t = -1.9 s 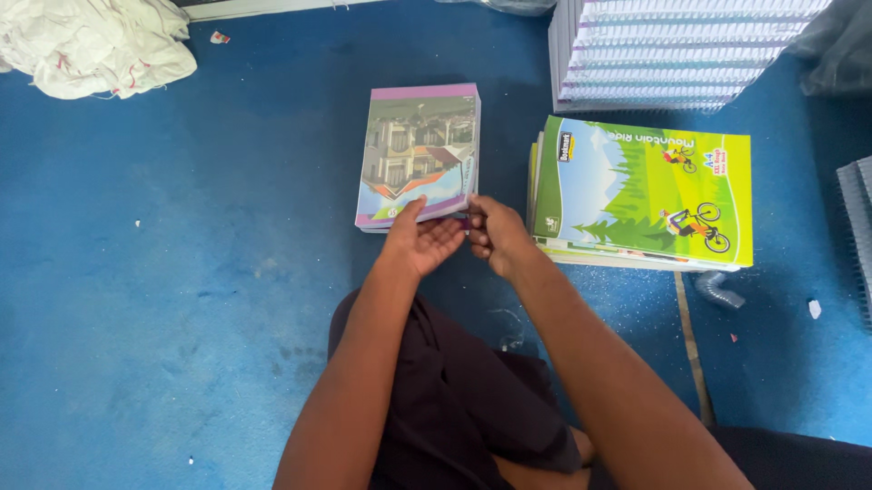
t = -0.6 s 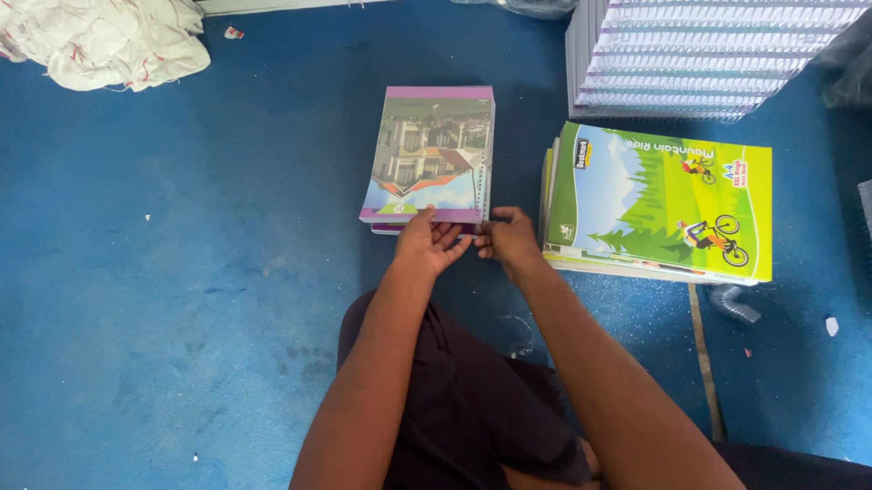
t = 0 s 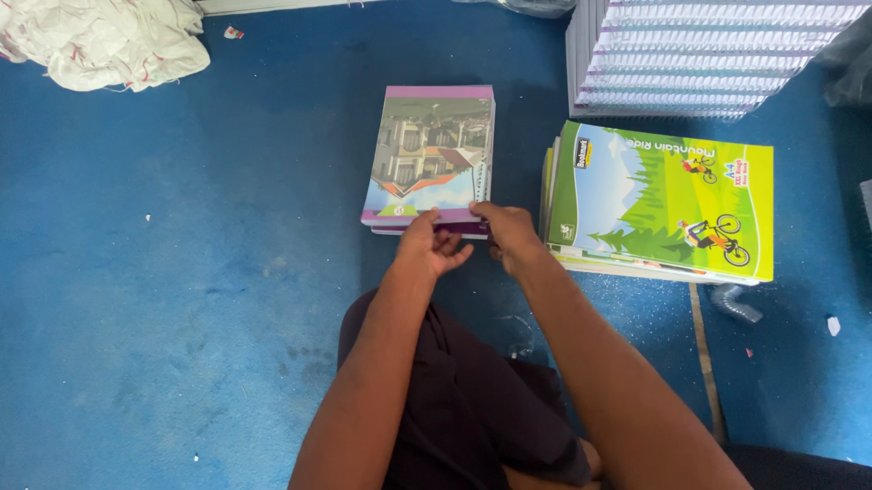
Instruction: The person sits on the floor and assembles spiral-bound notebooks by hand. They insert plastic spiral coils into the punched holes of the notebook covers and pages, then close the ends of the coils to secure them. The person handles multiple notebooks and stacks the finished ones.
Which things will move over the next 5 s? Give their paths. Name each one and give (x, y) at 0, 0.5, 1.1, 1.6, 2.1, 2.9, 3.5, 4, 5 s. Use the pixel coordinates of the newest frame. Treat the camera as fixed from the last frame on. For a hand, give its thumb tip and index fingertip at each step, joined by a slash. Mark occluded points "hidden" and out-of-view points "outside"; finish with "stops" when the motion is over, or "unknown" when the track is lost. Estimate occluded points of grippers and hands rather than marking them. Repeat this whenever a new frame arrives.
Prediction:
purple notebook with house cover: (432, 152) (429, 147) (414, 138) (468, 117) (602, 188) (701, 157) (703, 165) stops
left hand: (435, 210)/(442, 216) (416, 180)/(448, 192) (407, 178)/(404, 173) (425, 171)/(425, 153) (498, 223)/(508, 207) (583, 173)/(585, 143) (581, 166)/(568, 126) (578, 161)/(567, 131) (585, 166)/(572, 139)
right hand: (474, 202)/(480, 217) (466, 186)/(474, 198) (466, 173)/(465, 198) (632, 167)/(608, 180) (799, 171)/(713, 194) (774, 198)/(784, 171) (790, 209)/(800, 177) (777, 212)/(783, 179) (767, 211)/(775, 183)

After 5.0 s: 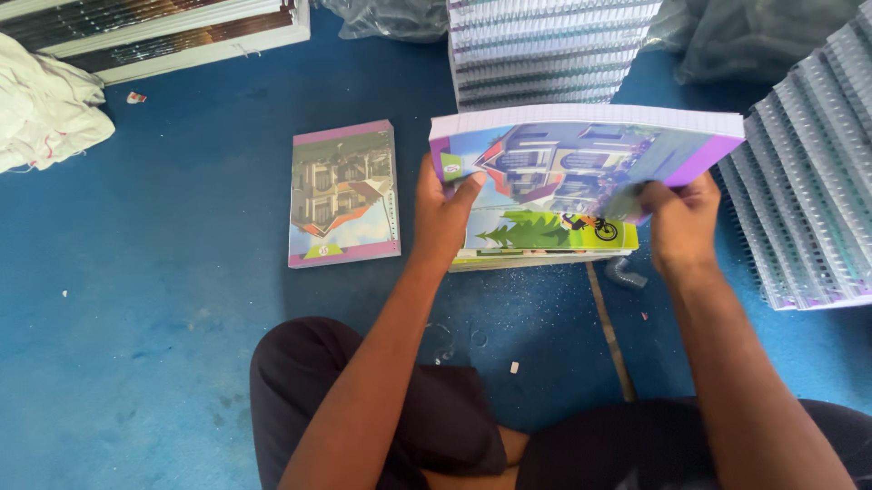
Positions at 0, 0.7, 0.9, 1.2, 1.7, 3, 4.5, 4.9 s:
purple notebook with house cover: (578, 161) (568, 168) (567, 172) (562, 157) (545, 86) (530, 112) (549, 208) (550, 209)
left hand: (480, 176)/(465, 153) (485, 179)/(476, 154) (486, 182)/(477, 158) (479, 174)/(420, 148) (467, 120)/(455, 102) (462, 140)/(448, 120) (557, 253)/(552, 252) (553, 252)/(548, 253)
right hand: (648, 191)/(648, 166) (561, 158)/(568, 42) (552, 166)/(547, 132) (568, 139)/(562, 111) (593, 105)/(593, 79) (560, 139)/(583, 99) (550, 177)/(522, 125) (548, 180)/(529, 152)

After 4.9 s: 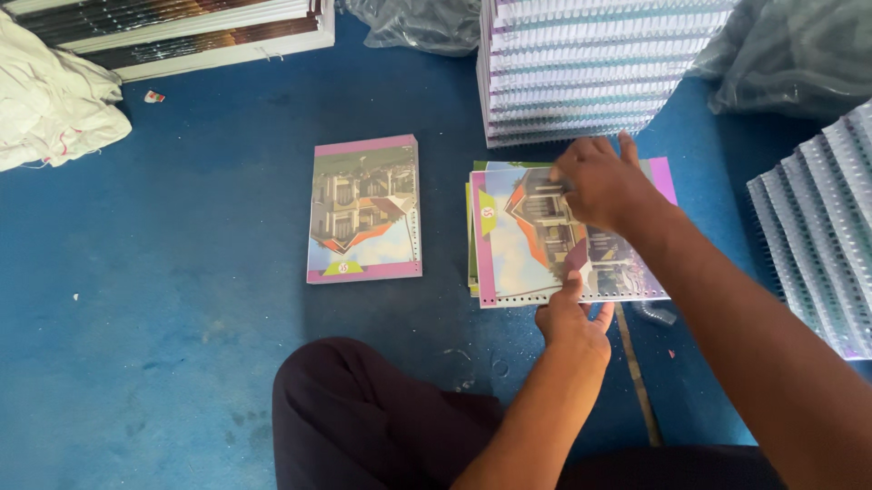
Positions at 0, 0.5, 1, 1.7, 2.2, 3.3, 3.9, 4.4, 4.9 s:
clear plastic spiral coil: (655, 313) (655, 313) (655, 313) (644, 296) (607, 333) (561, 354) (565, 333) (585, 333) (566, 341)
left hand: (573, 275)/(567, 274) (580, 323)/(565, 338) (543, 288)/(534, 299) (557, 328)/(548, 335) (578, 347)/(570, 318) (576, 370)/(571, 345) (542, 342)/(538, 322) (529, 347)/(541, 329) (550, 322)/(564, 325)
right hand: (572, 201)/(554, 171) (568, 191)/(554, 176) (691, 223)/(690, 194) (644, 320)/(649, 288) (621, 347)/(616, 320) (591, 347)/(578, 348) (599, 326)/(592, 326) (658, 321)/(643, 319) (586, 349)/(583, 351)

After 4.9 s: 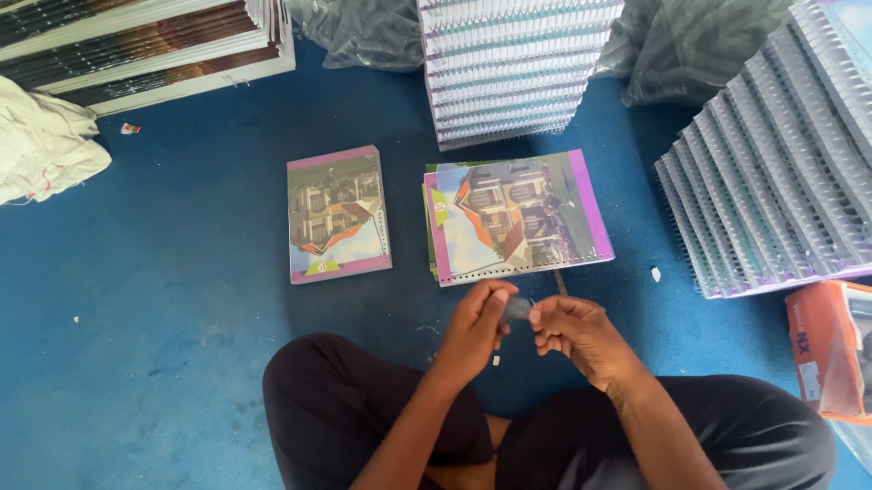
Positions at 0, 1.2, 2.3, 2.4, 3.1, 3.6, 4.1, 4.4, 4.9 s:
clear plastic spiral coil: (516, 309) (514, 295) (520, 264) (522, 258) (522, 259) (529, 279) (530, 291) (531, 298) (545, 292)
left hand: (502, 295)/(516, 297) (492, 290)/(508, 293) (403, 265)/(411, 273) (380, 261)/(388, 268) (390, 257)/(392, 258) (524, 295)/(516, 293) (538, 303)/(525, 291) (539, 306)/(533, 289) (549, 316)/(530, 295)
right hand: (536, 315)/(534, 318) (553, 293)/(559, 299) (689, 251)/(687, 260) (710, 247)/(708, 258) (694, 246)/(700, 255) (574, 268)/(575, 260) (536, 305)/(533, 288) (540, 301)/(540, 288) (587, 279)/(583, 285)

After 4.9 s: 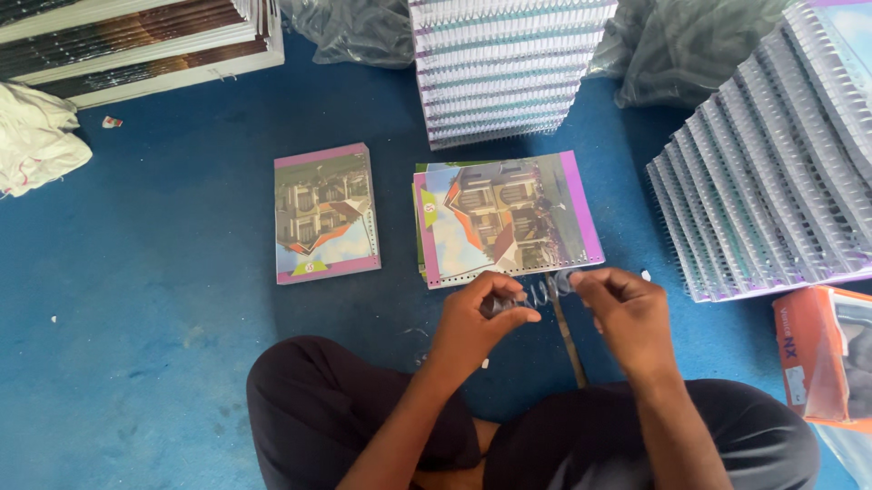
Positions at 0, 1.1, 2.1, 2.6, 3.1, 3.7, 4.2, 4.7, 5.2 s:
clear plastic spiral coil: (535, 293) (539, 261) (532, 246) (537, 264) (529, 269) (516, 277) (523, 275) (540, 252) (561, 235)
left hand: (539, 317)/(520, 295) (442, 259)/(450, 259) (379, 248)/(387, 250) (480, 275)/(486, 281) (521, 284)/(514, 276) (533, 292)/(525, 273) (537, 290)/(517, 258) (494, 270)/(485, 250) (417, 243)/(416, 252)
right hand: (578, 279)/(573, 285) (647, 245)/(643, 253) (703, 235)/(703, 241) (598, 246)/(595, 256) (565, 253)/(565, 254) (529, 272)/(530, 258) (551, 265)/(550, 270) (625, 238)/(620, 251) (708, 222)/(696, 229)

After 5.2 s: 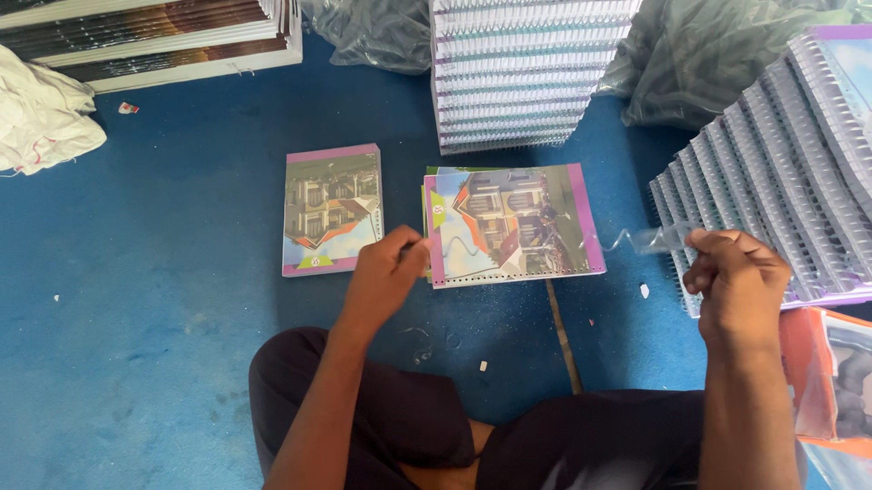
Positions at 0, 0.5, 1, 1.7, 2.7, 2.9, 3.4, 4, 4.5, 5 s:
clear plastic spiral coil: (565, 244) (552, 241) (543, 237) (535, 258) (525, 286) (517, 286) (516, 287) (530, 282) (540, 268) (540, 235)
left hand: (424, 242)/(422, 252) (384, 235)/(387, 245) (338, 224)/(343, 236) (428, 253)/(426, 263) (518, 286)/(517, 287) (521, 291)/(521, 283) (526, 296)/(506, 271) (528, 299)/(526, 288) (489, 272)/(493, 267) (392, 224)/(392, 227)
right hand: (708, 239)/(697, 245) (705, 241)/(699, 247) (737, 240)/(731, 246) (637, 249)/(636, 259) (542, 297)/(535, 280) (537, 297)/(526, 275) (532, 294)/(528, 289) (545, 286)/(543, 293) (593, 265)/(585, 272) (662, 242)/(650, 245)

